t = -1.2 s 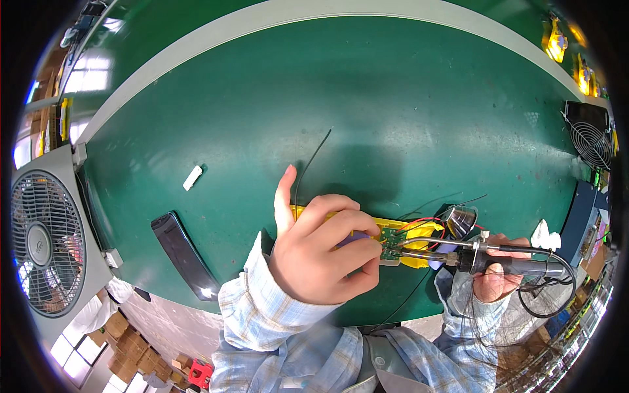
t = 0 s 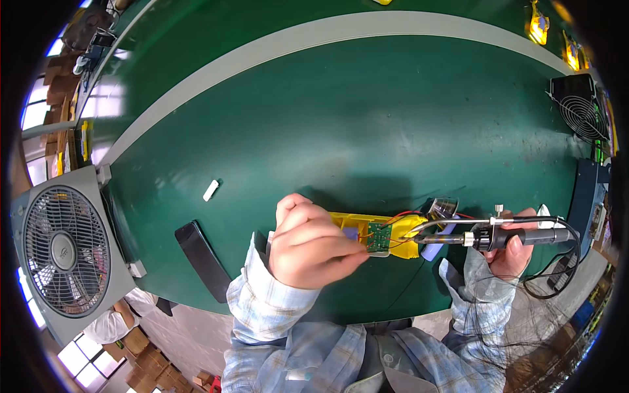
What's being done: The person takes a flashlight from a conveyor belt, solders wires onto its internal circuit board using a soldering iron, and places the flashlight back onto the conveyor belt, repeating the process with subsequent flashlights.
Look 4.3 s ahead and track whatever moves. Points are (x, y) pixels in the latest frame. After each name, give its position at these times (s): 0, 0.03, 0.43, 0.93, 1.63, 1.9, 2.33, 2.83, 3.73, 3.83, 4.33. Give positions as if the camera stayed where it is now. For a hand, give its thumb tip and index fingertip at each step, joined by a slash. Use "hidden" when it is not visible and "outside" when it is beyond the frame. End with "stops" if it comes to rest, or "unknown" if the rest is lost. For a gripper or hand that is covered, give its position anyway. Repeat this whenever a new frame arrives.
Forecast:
yellow flashlight with open circuit board: (374, 236) (375, 236) (376, 234) (376, 233) (377, 232) (376, 232) (372, 233) (382, 233) outside outside outside
black-handled soldering iron: (493, 238) (492, 239) (482, 256) (476, 262) (470, 265) (467, 281) (462, 291) (506, 251) (514, 206) (517, 206) (504, 161)
left hand: (352, 252)/(351, 246) (353, 254)/(352, 249) (354, 258)/(357, 253) (354, 256)/(356, 250) (355, 255)/(356, 249) (355, 255)/(357, 250) (355, 255)/(357, 249) (356, 257)/(360, 244) outside outside (217, 285)/(180, 271)
right hand: (517, 239)/(507, 221) (516, 242)/(506, 223) (501, 258)/(504, 238) (478, 269)/(484, 247) (470, 281)/(483, 262) (459, 305)/(474, 282) (448, 310)/(471, 284) (529, 265)/(528, 242) (527, 210)/(527, 204) (525, 208)/(525, 202) (510, 165)/(512, 158)

